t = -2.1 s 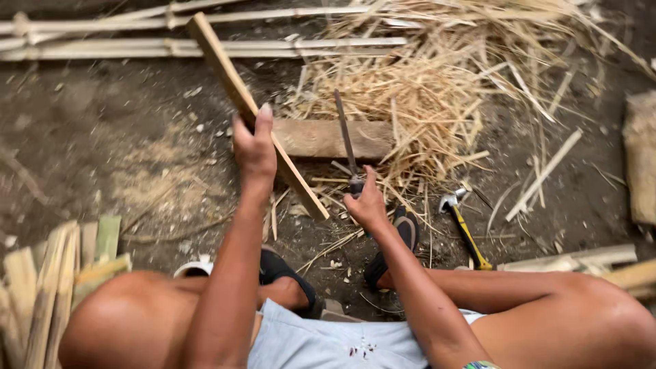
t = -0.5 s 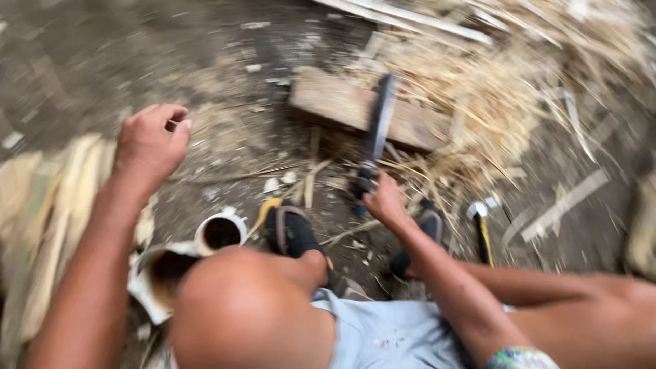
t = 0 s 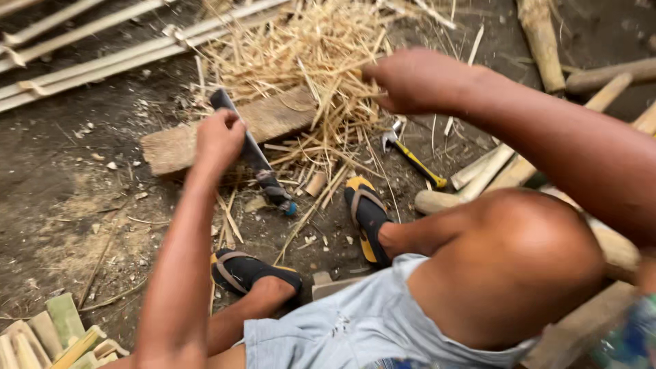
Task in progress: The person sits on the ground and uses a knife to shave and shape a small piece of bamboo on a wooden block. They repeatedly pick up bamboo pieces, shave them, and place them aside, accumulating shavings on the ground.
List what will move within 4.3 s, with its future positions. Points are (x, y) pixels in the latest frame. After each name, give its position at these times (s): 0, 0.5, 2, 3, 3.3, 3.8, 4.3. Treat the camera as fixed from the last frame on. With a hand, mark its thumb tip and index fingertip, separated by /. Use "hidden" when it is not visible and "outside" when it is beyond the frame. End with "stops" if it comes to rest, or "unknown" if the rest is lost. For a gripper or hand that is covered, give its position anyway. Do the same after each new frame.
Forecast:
large knife with dark handle: (253, 154) (216, 185) (371, 149) (410, 5) (384, 7) (362, 97) (350, 106)
yellow and black claw hammer: (412, 159) (391, 139) (406, 138) stops
pile of bamboo shavings: (302, 62) (302, 62) (302, 62) outside outside (314, 6) (314, 6)
left hand: (245, 118)/(238, 114) (243, 197)/(242, 206) (203, 75)/(168, 84) outside outside (301, 76)/(257, 68) (312, 87)/(266, 75)
right hand: (381, 98)/(370, 83) (382, 145)/(383, 130) (380, 183)/(393, 172) (400, 19)/(411, 21) (387, 40)/(395, 36) (367, 132)/(381, 122) (356, 143)/(371, 127)

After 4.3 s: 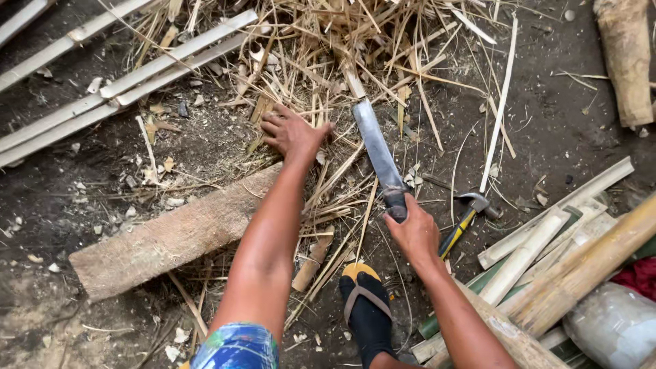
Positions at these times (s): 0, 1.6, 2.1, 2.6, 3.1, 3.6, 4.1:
large knife with dark handle: (381, 161) (369, 159) (366, 160) (366, 153) (309, 162) (328, 154) (344, 168)
rectangular wooden block: (184, 228) (184, 228) (177, 220) (111, 206) (26, 177) (47, 178) (47, 178)
right hand: (386, 216)/(406, 193) (367, 216)/(385, 197) (377, 218)/(391, 199) (378, 214)/(391, 191) (340, 219)/(352, 196) (349, 210)/(365, 194) (366, 224)/(383, 204)

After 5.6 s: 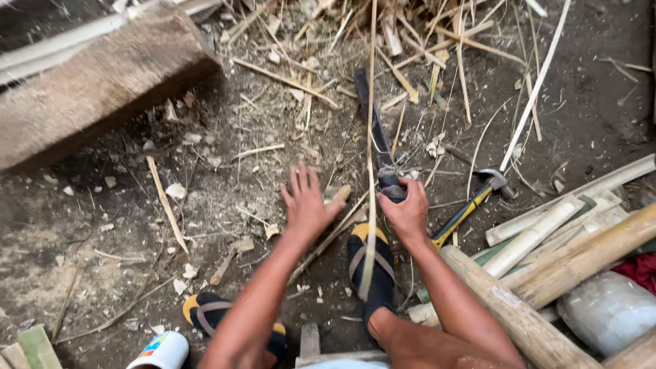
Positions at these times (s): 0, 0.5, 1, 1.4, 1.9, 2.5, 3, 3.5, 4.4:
large knife with dark handle: (376, 135) (373, 141) (367, 126) (321, 108) (305, 152) (260, 80) (266, 90) (244, 84) (355, 105)
short round bamboo piece: (337, 201) (304, 185) hidden hidden hidden hidden hidden hidden hidden
long thin bamboo strip: (370, 149) (370, 149) (370, 149) (370, 149) (382, 50) (106, 34) (82, 43) (111, 50) hidden
left hand: (345, 196)/(306, 161) (289, 196)/(299, 178) outside/(339, 3) (356, 123)/(340, 118) (382, 76)/(380, 79) (151, 70)/(157, 71) (152, 77)/(155, 78) (147, 72)/(148, 72) unknown
right hand: (380, 193)/(400, 181) (380, 198)/(398, 185) (367, 186)/(386, 176) (349, 196)/(365, 183) (335, 213)/(347, 185) (302, 156)/(308, 157) (300, 141)/(307, 153) (280, 130)/(293, 143) (356, 157)/(357, 168)

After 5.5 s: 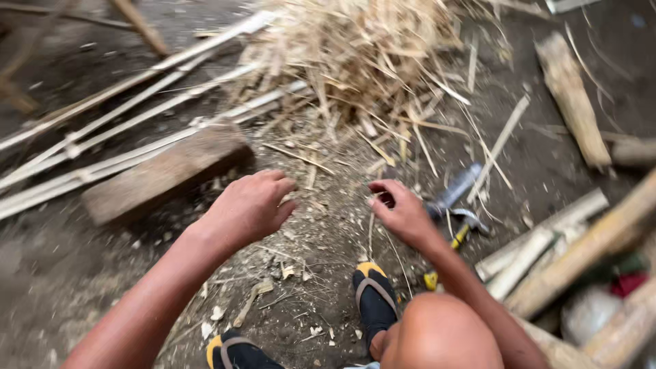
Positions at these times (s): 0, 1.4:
left hand: (299, 203)/(295, 186) outside
right hand: (371, 201)/(373, 184) outside/(14, 327)

